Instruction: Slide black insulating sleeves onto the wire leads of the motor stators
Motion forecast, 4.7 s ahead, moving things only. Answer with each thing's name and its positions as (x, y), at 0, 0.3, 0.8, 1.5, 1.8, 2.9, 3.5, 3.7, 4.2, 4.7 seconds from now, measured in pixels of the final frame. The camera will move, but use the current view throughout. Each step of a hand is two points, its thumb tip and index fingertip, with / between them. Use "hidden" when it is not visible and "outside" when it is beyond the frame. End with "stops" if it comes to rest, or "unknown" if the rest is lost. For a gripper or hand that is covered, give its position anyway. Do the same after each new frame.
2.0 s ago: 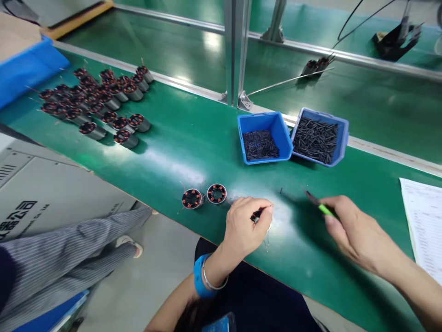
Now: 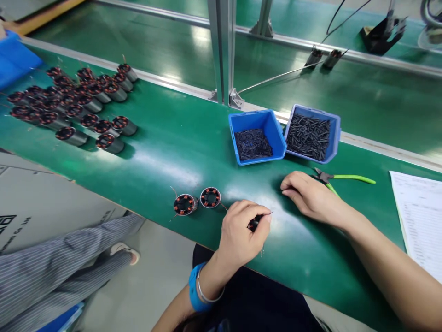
right hand: (287, 190)/(283, 193) (284, 190)/(281, 192) (284, 188)/(283, 186) (281, 210)/(270, 203) (280, 212)/(269, 198) (280, 210)/(270, 197) (280, 210)/(269, 197) (278, 209)/(268, 197) (278, 211)/(267, 201) (280, 211)/(270, 211)

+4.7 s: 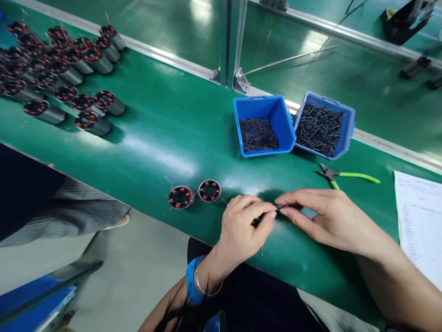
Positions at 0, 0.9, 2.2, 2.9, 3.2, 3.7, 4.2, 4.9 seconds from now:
black insulating sleeve: (278, 208) (278, 211) (273, 216) (272, 220) (270, 220) (274, 219) (273, 220) hidden
left hand: (271, 211)/(277, 210) (271, 212)/(273, 213) (270, 230)/(268, 210) (270, 232)/(266, 213) (268, 232)/(265, 212) (263, 232)/(259, 211) (262, 232)/(261, 213) (261, 238)/(254, 202)
right hand: (285, 208)/(274, 208) (286, 214)/(277, 209) (282, 223)/(274, 216) (280, 224)/(276, 228) (276, 223)/(272, 224) (283, 225)/(275, 219) (284, 222)/(276, 222) (271, 223)/(264, 219)

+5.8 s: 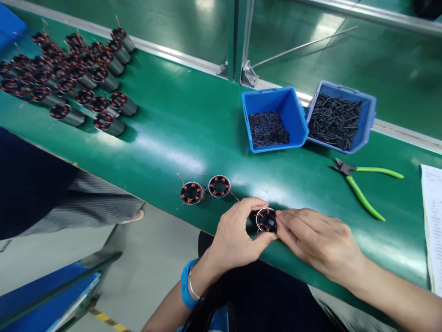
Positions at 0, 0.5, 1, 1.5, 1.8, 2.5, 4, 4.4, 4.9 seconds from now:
copper-wound motor stator: (267, 220) (266, 220) (285, 233) stops
copper-wound motor stator: (219, 186) (219, 186) (219, 186) (246, 203) (252, 206) (249, 207) (246, 206) (250, 207) (251, 208)
left hand: (270, 232)/(267, 206) (269, 231)/(267, 207) (285, 248)/(282, 224) (257, 208)/(250, 191) (259, 198)/(262, 199) (259, 194)/(263, 199) (255, 214)/(248, 184) (255, 213)/(259, 204) (254, 215)/(259, 208)
right hand: (281, 222)/(278, 221) (292, 230)/(276, 220) (262, 121)/(258, 121) (261, 120)/(259, 123) (269, 145)/(269, 145) (272, 193)/(278, 189) (259, 201)/(254, 204) (257, 198)/(255, 201) (262, 208)/(249, 206)

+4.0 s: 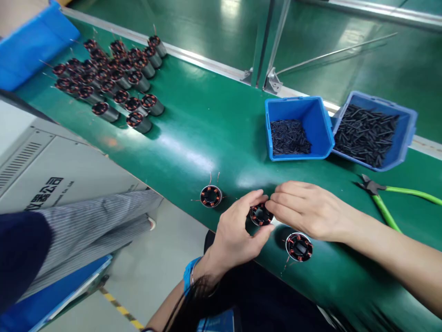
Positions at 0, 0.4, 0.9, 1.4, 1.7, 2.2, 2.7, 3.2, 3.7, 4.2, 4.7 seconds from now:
copper-wound motor stator: (260, 214) (264, 215) (265, 216) (261, 216) (261, 217) (265, 216) (275, 218) stops
copper-wound motor stator: (211, 196) (211, 196) (211, 196) (211, 196) (211, 196) (211, 196) (217, 199) (250, 204) (246, 195) (252, 207) (250, 202)
left hand: (269, 223)/(265, 192) (269, 222)/(275, 214) (268, 224)/(274, 218) (270, 224)/(264, 207) (270, 225)/(265, 210) (279, 227)/(270, 210) (217, 202)/(216, 184) (253, 213)/(273, 181) (248, 210)/(258, 186) (261, 200)/(267, 196) (265, 194)/(268, 196)
right hand: (276, 211)/(270, 213) (273, 207)/(270, 210) (278, 218)/(264, 215) (270, 209)/(271, 212) (272, 214)/(266, 212) (277, 162)/(277, 165) (277, 134)/(276, 134) (278, 196)/(281, 195) (273, 195)/(267, 198) (273, 194)/(272, 195) (272, 190)/(275, 182)

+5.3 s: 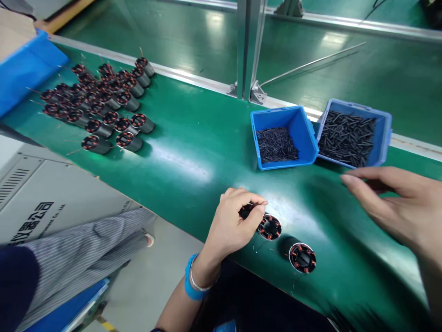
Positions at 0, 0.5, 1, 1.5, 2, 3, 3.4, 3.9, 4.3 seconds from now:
green-handled wire cutters: hidden hidden (288, 219) (288, 219) (357, 196) stops

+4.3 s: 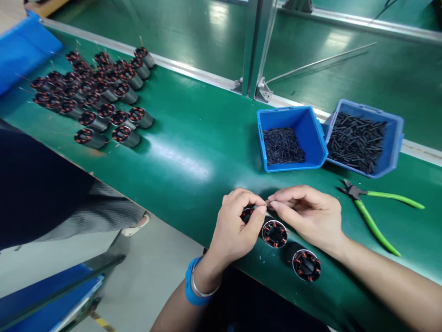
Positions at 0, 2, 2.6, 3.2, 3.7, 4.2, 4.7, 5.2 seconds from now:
copper-wound motor stator: (248, 214) hidden hidden hidden hidden (252, 320) (250, 220) (249, 221)
left hand: (260, 207)/(263, 210) outside/(14, 98) outside outside outside (250, 237)/(247, 222) (261, 214)/(266, 210) (261, 215)/(265, 209)
right hand: (271, 204)/(275, 201) (165, 143)/(172, 151) unknown

